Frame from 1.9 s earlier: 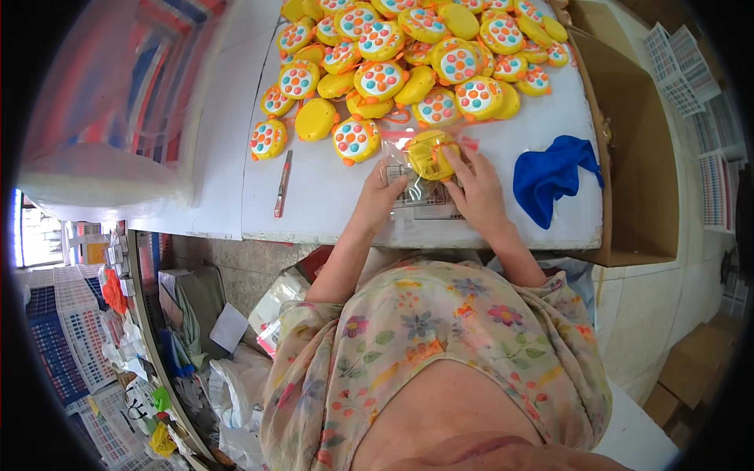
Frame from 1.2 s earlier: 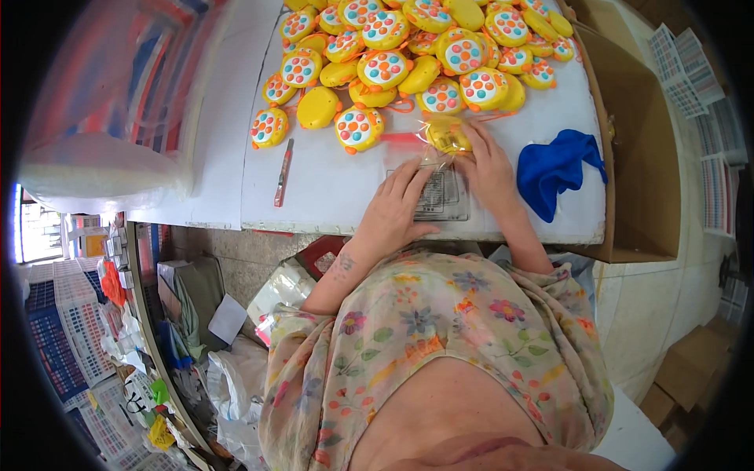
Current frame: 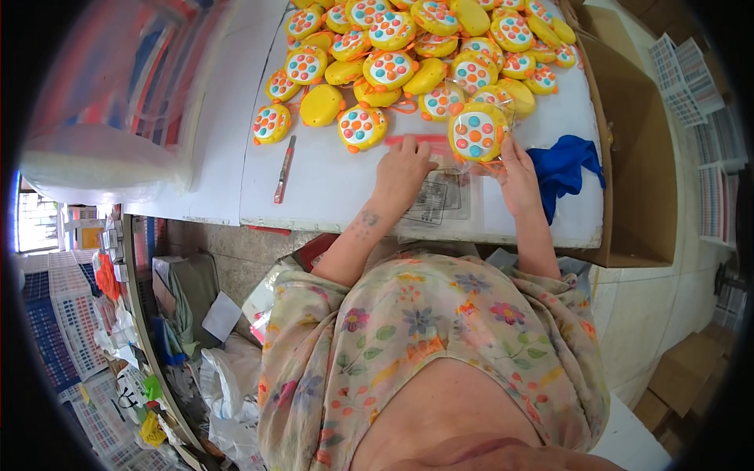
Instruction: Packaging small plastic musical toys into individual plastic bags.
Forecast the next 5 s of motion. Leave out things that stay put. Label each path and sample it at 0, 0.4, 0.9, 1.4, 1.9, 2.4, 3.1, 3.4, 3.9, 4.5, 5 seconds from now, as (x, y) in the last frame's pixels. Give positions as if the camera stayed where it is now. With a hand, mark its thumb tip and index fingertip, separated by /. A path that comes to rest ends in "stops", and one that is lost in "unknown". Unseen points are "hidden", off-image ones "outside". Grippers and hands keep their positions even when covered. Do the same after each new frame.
yellow turtle toy: (491, 99) (491, 99) (491, 99) (491, 99) (489, 106) (487, 110) (456, 126) (436, 143) (440, 165) (440, 195) (437, 194)
left hand: (432, 167)/(422, 154) (430, 171)/(427, 166) (423, 171)/(430, 161) (421, 173)/(430, 160) (432, 169)/(434, 161) (435, 169)/(436, 163) (438, 170)/(435, 144) (440, 173)/(438, 163) (444, 172)/(435, 165) (418, 160)/(413, 147) (412, 162)/(411, 155)
right hand: (508, 136)/(487, 127) (505, 137)/(482, 129) (503, 136)/(478, 129) (502, 137)/(475, 130) (520, 130)/(497, 123) (502, 126)/(499, 85) (463, 143)/(465, 111) (445, 141)/(445, 124) (467, 150)/(470, 126) (469, 149)/(476, 120) (545, 179)/(559, 153)

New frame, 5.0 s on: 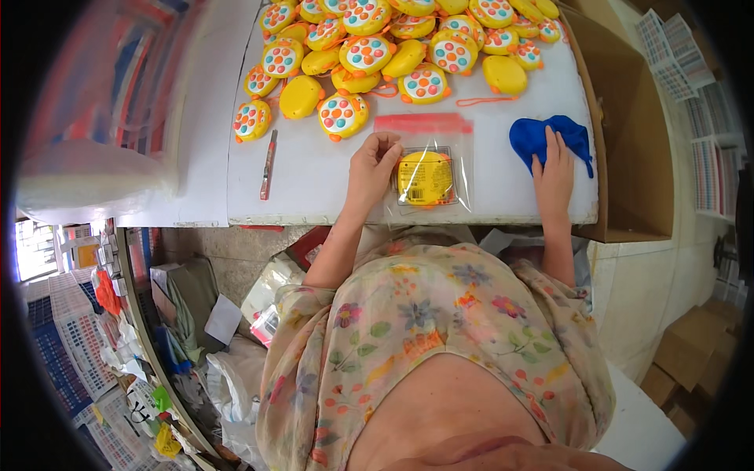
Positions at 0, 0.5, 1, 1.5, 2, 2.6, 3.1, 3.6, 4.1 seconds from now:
blue cloth: (547, 141) (565, 135) (525, 133) (556, 109) (550, 122) stops
red utility knife: (269, 165) (269, 165) (269, 165) (269, 165) (276, 158) (425, 165) (503, 242) hidden hidden
white pen: hidden hidden hidden (514, 156) (514, 156) (518, 152) (518, 250) hidden hidden
left hand: (397, 147)/(396, 141) (396, 137)/(383, 117) (511, 146)/(496, 124) (470, 138)/(467, 108) (272, 171)/(261, 166) (421, 165)/(431, 162) (487, 236)/(491, 220) (421, 250)/(426, 244) (419, 260)/(423, 256)
right hand: (536, 156)/(548, 129) (570, 146)/(585, 123) (534, 151)/(539, 120) (580, 122)/(579, 109) (533, 149)/(530, 137) (519, 158)/(526, 150) (511, 256)/(504, 241) (470, 216)/(469, 212) (458, 183)/(453, 181)

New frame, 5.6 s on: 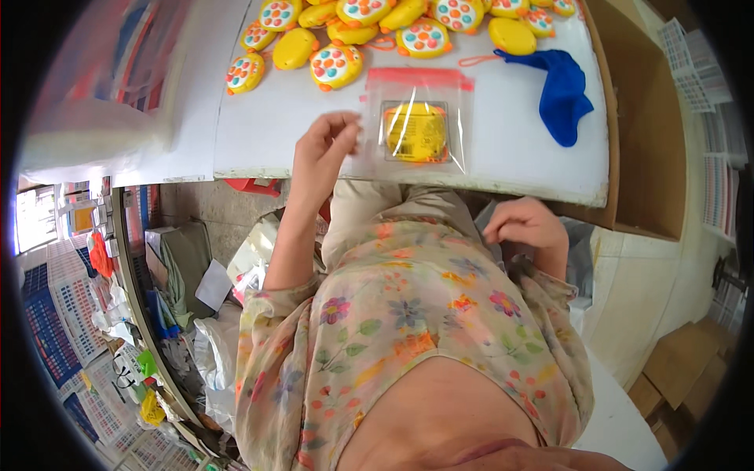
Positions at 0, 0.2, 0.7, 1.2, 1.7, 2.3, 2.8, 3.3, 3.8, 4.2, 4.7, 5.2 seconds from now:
yellow turtle toy: (416, 132) (416, 132) (419, 129) (417, 120) (426, 119) (426, 127) (416, 127) (423, 123) (639, 24) hidden hidden hidden
clear plastic bag with printed label: (416, 125) (416, 125) (421, 122) (416, 115) (424, 116) (425, 122) (417, 119) (419, 122) (640, 26) hidden hidden hidden
clear plastic bag with printed label: hidden hidden hidden hidden hidden hidden hidden hidden (375, 109) (375, 109) (375, 109) (424, 127)
left hand: (354, 129)/(357, 118) (374, 92)/(370, 86) (390, 100)/(395, 99) (388, 94)/(401, 90) (411, 101)/(420, 90) (400, 106)/(405, 105) (389, 97)/(400, 89) (368, 97)/(376, 113) (414, 396)/(531, 406) outside (488, 131)/(492, 121) (430, 101)/(419, 88)
right hand: (501, 230)/(489, 234) (492, 116)/(489, 107) (471, 96)/(466, 88) (466, 88)/(462, 69) (460, 69)/(459, 53) (555, 86)/(545, 66) (467, 96)/(460, 84) (490, 89)/(483, 87) (629, 82)/(631, 71) (511, 29)/(521, 21) (500, 49)/(513, 23) (514, 24)/(526, 1)

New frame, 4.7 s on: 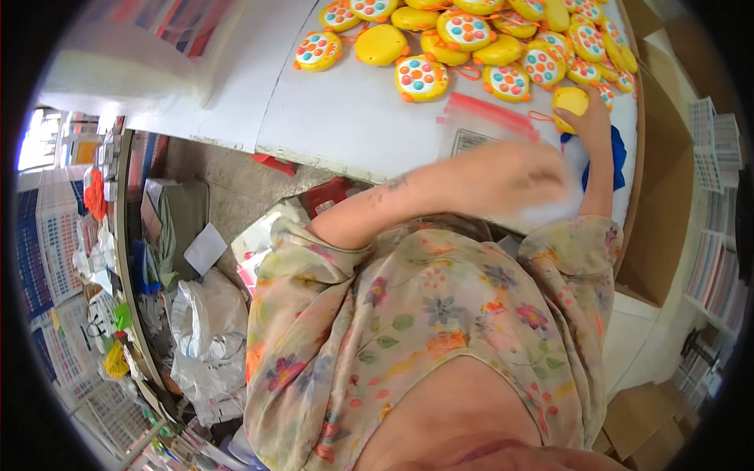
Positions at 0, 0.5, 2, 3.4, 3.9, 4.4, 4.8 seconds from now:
yellow turtle toy: (571, 107) (580, 108) (481, 175) (484, 164) (487, 164) (489, 165) (494, 165)
clear plastic bag with printed label: (483, 137) (485, 164) (481, 171) (485, 160) (490, 158) (489, 161) (493, 165)
left hand: (562, 204)/(562, 193) (491, 137)/(485, 123) (501, 147)/(496, 131) (460, 116)/(471, 112) (473, 125)/(476, 129) (465, 117)/(480, 113) (451, 110)/(453, 127)
right hand: (562, 107)/(580, 88) (591, 102)/(605, 81) (523, 127)/(523, 112) (610, 159)/(609, 157) (580, 146)/(584, 135) (540, 150)/(535, 136) (550, 139)/(540, 137)

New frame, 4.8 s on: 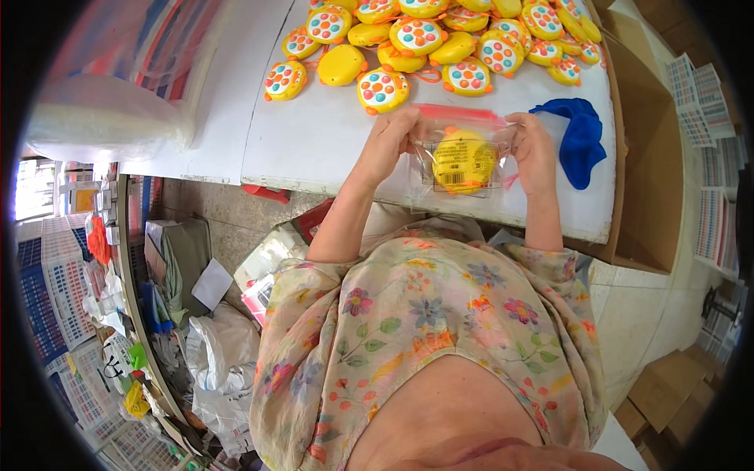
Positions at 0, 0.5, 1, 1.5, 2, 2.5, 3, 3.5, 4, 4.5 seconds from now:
yellow turtle toy: (463, 161) (651, 99) hidden hidden hidden hidden hidden hidden hidden hidden
yellow turtle toy: (383, 89) (386, 90) (462, 111) (508, 118) (496, 107) (462, 116) (459, 137) (450, 165) (456, 173) (455, 166)
clear plastic bag with printed label: (462, 161) (654, 105) hidden hidden hidden hidden hidden hidden hidden hidden
left hand: (413, 117)/(418, 132) (403, 108)/(383, 82) (451, 121)/(455, 101) (458, 134)/(449, 122) (464, 141)/(466, 130) (467, 144)/(467, 135) (461, 130)/(451, 123) (430, 115)/(423, 102) (445, 136)/(451, 129) (431, 128)/(438, 118)
right hand: (517, 126)/(507, 125) (621, 136)/(616, 126) (463, 132)/(460, 103) (513, 124)/(523, 101) (501, 113)/(505, 90) (468, 101)/(463, 87) (485, 115)/(483, 104) (492, 113)/(495, 95) (457, 123)/(444, 104) (606, 129)/(610, 126)

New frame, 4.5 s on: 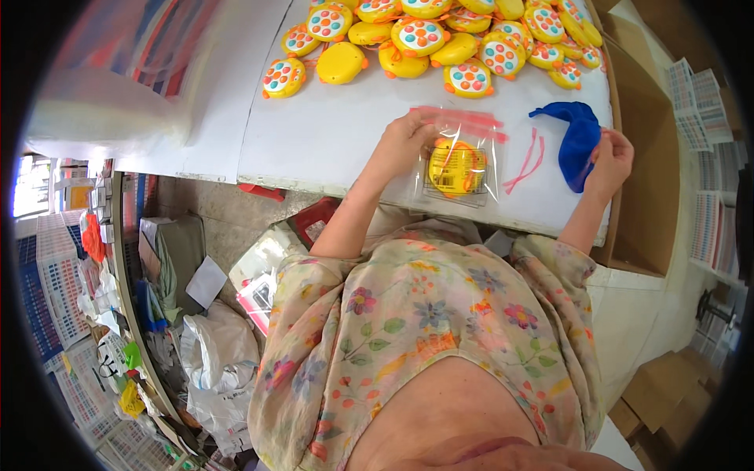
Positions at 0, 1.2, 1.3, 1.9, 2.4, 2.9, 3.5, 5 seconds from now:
yellow turtle toy: (455, 167) (459, 168) (456, 168) (444, 158) (460, 164) (648, 134) hidden hidden
yellow turtle toy: (468, 78) (468, 78) (468, 78) (468, 78) (468, 78) (468, 78) (485, 73) (466, 127)
clear plastic bag with printed label: (455, 161) (458, 162) (455, 162) (445, 158) (458, 164) (648, 130) hidden hidden
thin pink adhesive backing strip: (593, 157) (550, 143) stops
left hand: (432, 128)/(438, 118) (441, 131)/(440, 133) (434, 130)/(438, 129) (406, 109)/(410, 127) (441, 126)/(433, 116) (455, 146)/(446, 130) (463, 136)/(455, 127) (459, 153)/(460, 139)
right hand: (606, 133)/(610, 130) (493, 138)/(490, 129) (495, 138)/(492, 128) (553, 166)/(550, 171) (513, 140)/(494, 149) (525, 113)/(534, 93) (484, 97)/(492, 65) (475, 118)/(469, 101)

